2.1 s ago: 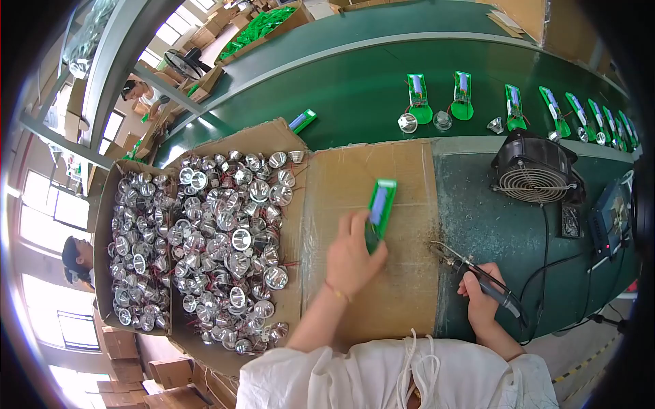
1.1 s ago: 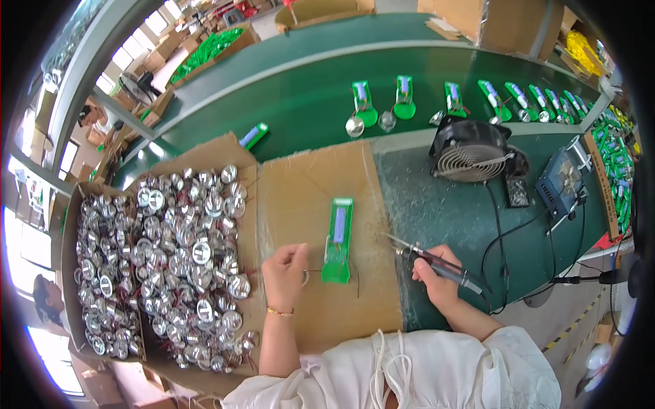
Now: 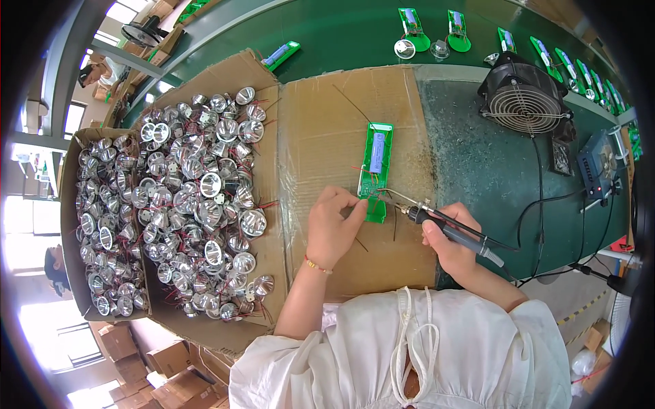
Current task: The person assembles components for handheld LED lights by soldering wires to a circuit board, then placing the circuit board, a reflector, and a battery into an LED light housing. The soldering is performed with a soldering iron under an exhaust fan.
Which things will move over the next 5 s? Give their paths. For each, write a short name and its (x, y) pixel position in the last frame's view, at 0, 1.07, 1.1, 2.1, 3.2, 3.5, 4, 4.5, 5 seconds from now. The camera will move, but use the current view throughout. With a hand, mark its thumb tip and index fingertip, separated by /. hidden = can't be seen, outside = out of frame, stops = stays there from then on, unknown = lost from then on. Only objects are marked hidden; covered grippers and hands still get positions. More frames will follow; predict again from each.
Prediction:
soldering iron: (452, 231) (467, 232) (467, 232) (452, 227) (451, 224) (464, 227) (491, 223) (489, 220) (495, 216)
green light housing with battery: (376, 171) (376, 171) (376, 171) (376, 171) (376, 171) (376, 171) (391, 75) (417, 38) (417, 38)
green light housing with battery: (279, 56) (279, 56) (279, 56) (279, 56) (279, 56) (279, 56) (279, 56) (311, 50) (376, 204)
silver reflector with wires: (346, 212) (349, 211) (350, 212) (344, 214) (346, 213) (344, 211) (373, 124) (387, 60) (387, 60)
left hand: (363, 201)/(358, 202) (363, 201)/(357, 203) (363, 201)/(357, 202) (359, 203)/(353, 204) (358, 203)/(354, 205) (356, 203)/(352, 205) (371, 100)/(362, 100) (306, 69)/(301, 47) (368, 243)/(333, 215)
right hand: (426, 222)/(435, 219) (447, 222)/(454, 218) (447, 223)/(454, 219) (426, 220)/(434, 218) (424, 216)/(432, 215) (443, 216)/(450, 213) (467, 207)/(472, 205) (465, 208)/(469, 207) (474, 202)/(476, 202)

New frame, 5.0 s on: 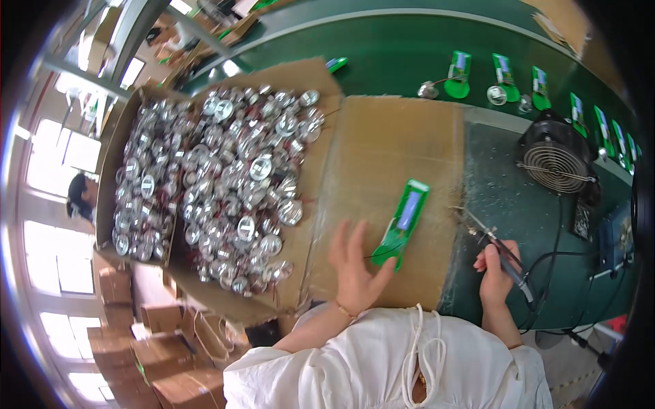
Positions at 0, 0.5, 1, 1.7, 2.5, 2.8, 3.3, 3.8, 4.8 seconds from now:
soldering iron: (506, 262) (502, 264) (502, 266) (503, 270) (458, 285) (456, 286) (463, 289) (457, 290) (506, 278)
green light housing with battery: (402, 223) (403, 225) (403, 225) (403, 225) (403, 225) (403, 225) (403, 225) (403, 225) (419, 212)
silver reflector with wires: hidden hidden hidden hidden (365, 258) (366, 258) (362, 257) (370, 258) (408, 265)
bunch of silver reflectors: (274, 194) (275, 210) (315, 187) (331, 193) stops
left hand: (387, 258)/(363, 224) (286, 214)/(241, 217) (318, 219)/(287, 199) (325, 208)/(327, 206) (382, 245)/(377, 248) (383, 246)/(378, 248) (381, 246)/(376, 245) (389, 248)/(383, 248) (395, 236)/(388, 239)
right hand: (490, 244)/(492, 244) (486, 246)/(488, 246) (485, 245)/(487, 245) (485, 248)/(487, 248) (435, 274)/(444, 271) (434, 273)/(442, 271) (445, 277)/(452, 274) (439, 280)/(447, 276) (493, 259)/(497, 260)

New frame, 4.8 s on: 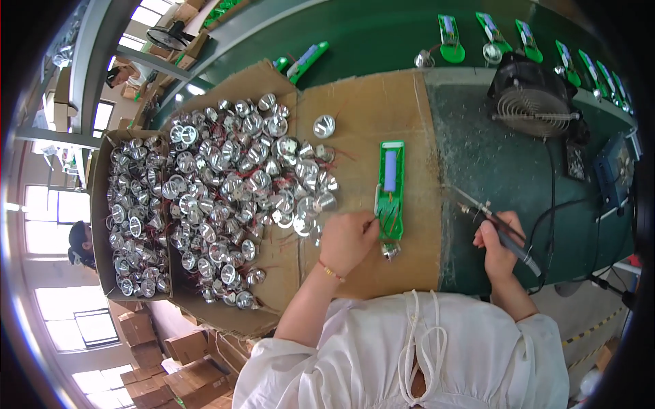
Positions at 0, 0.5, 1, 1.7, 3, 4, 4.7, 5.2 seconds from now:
soldering iron: (504, 238) (494, 235) (497, 232) (498, 233) (477, 254) (467, 250) (473, 249) (489, 241)
green light housing with battery: (390, 191) (404, 35) stops
green light housing with battery: (306, 62) (306, 62) (338, 76) (393, 190) (393, 190) (393, 190) (393, 190) (396, 185)
silver reflector with wires: (390, 249) (402, 60) stops
silver reflector with wires: (324, 127) (324, 127) (324, 127) (321, 118) (365, 223) (363, 222) (363, 221) (375, 250)
left hand: (376, 220)/(371, 224) (350, 37)/(343, 34) (351, 83)/(332, 49) (334, 109)/(329, 104) (381, 212)/(375, 213) (382, 212)/(377, 215) (383, 212)/(376, 217) (377, 222)/(370, 221)
right hand: (485, 221)/(490, 221) (472, 223)/(479, 223) (471, 216)/(478, 215) (473, 213)/(478, 214) (454, 243)/(462, 239) (440, 240)/(450, 235) (451, 237)/(459, 236) (469, 228)/(478, 226)

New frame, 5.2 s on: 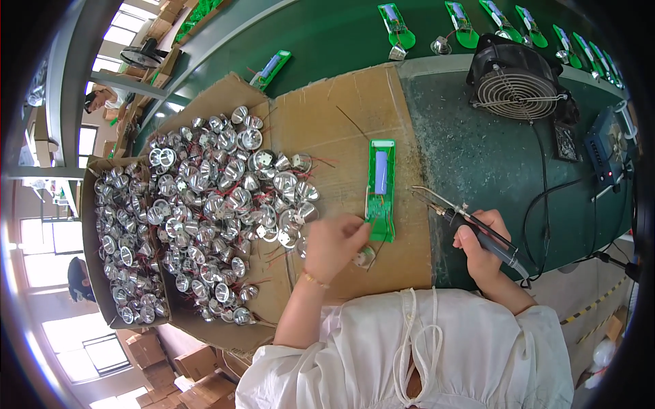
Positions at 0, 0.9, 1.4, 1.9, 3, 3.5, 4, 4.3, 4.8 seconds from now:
soldering iron: (484, 238) (492, 229) (493, 224) (481, 241) (464, 245) (471, 248) (473, 249) (471, 247) (459, 237)
green light housing with battery: (381, 190) (394, 29) stops
green light housing with battery: (270, 71) (298, 57) (377, 185) stops
silver reflector with wires: (364, 258) (343, 65) stops
silver reflector with wires: hidden (301, 166) (330, 167) hidden (352, 225) (353, 226) (357, 237) (359, 243) (363, 255)
left hand: (367, 226)/(360, 225) (308, 62)/(287, 53) (331, 163)/(324, 160) (356, 205)/(353, 209) (371, 213)/(365, 216) (371, 216)/(362, 214) (369, 246)/(375, 227) (372, 235)/(365, 234) (373, 220)/(366, 225)
right hand: (462, 226)/(471, 223) (464, 215)/(473, 212) (469, 206)/(475, 207) (451, 233)/(459, 224) (438, 237)/(448, 232) (447, 237)/(456, 233) (447, 238)/(456, 233) (444, 239)/(454, 232) (432, 228)/(441, 226)

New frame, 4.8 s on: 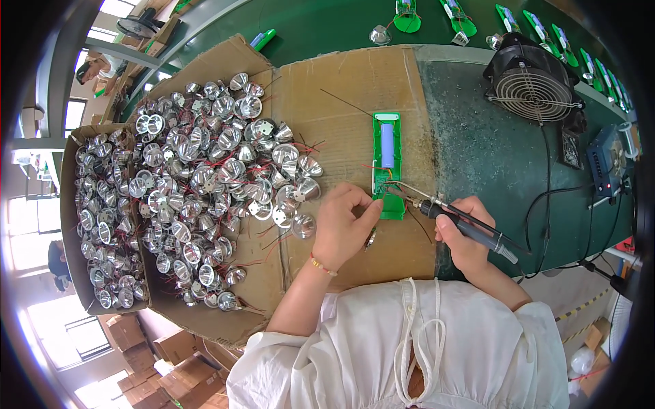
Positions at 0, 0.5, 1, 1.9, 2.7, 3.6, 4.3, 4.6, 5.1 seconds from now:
soldering iron: (467, 226) (481, 229) (496, 218) (496, 219) (500, 220) (492, 231) (467, 240) (466, 237) (466, 230)
green light housing with battery: (387, 165) (387, 165) (388, 99) (412, 12) stops
green light housing with battery: (262, 41) (262, 41) (262, 41) (301, 18) (390, 173) stops
silver reflector with wires: (368, 238) (368, 237) (389, 165) (413, 36) stops
silver reflector with wires: hidden hidden hidden hidden hidden (299, 130) (354, 217) (360, 240) (361, 239)
left hand: (377, 202)/(369, 207) (375, 202)/(366, 208) (367, 133)/(365, 141) (306, 19)/(295, 2) (293, 137)/(295, 134) (299, 114)/(297, 109) (372, 205)/(366, 204) stops
right hand: (439, 215)/(448, 213) (457, 216)/(464, 213) (474, 199)/(481, 201) (472, 201)/(481, 199) (480, 197)/(483, 198) (471, 211)/(477, 210) (439, 231)/(451, 224) (440, 227)/(450, 222) (440, 218)/(450, 217)

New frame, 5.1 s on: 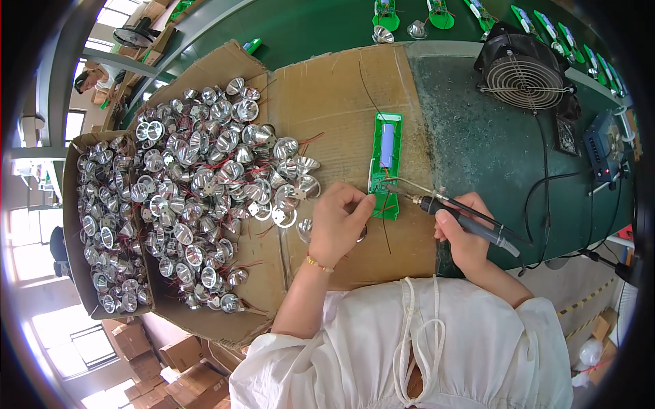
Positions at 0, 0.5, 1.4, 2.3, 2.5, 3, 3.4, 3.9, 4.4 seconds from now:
soldering iron: (466, 222) (478, 224) (469, 229) (498, 228) (501, 226) (492, 231) (495, 226) (499, 217) (495, 218)
green light housing with battery: (385, 165) (385, 165) (385, 165) (389, 160) (382, 130) (367, 6) stops
green light housing with battery: (252, 46) (252, 46) (252, 46) (252, 46) (252, 46) (252, 46) (293, 27) (376, 168) (376, 168)
silver reflector with wires: (360, 233) hidden hidden hidden hidden (347, 33) stops
left hand: (371, 197)/(366, 201) (371, 204)/(361, 195) (378, 197)/(370, 201) (386, 188)/(355, 199) (380, 156)/(349, 171) (297, 25)/(272, 8) (307, 27)/outside (344, 137)/(323, 122) (304, 129)/(302, 132)
right hand: (439, 211)/(449, 209) (452, 211)/(462, 207) (440, 220)/(450, 215) (472, 212)/(481, 209) (474, 209)/(482, 206) (462, 220)/(475, 211) (467, 213)/(477, 208) (476, 199)/(481, 197) (472, 199)/(477, 195)

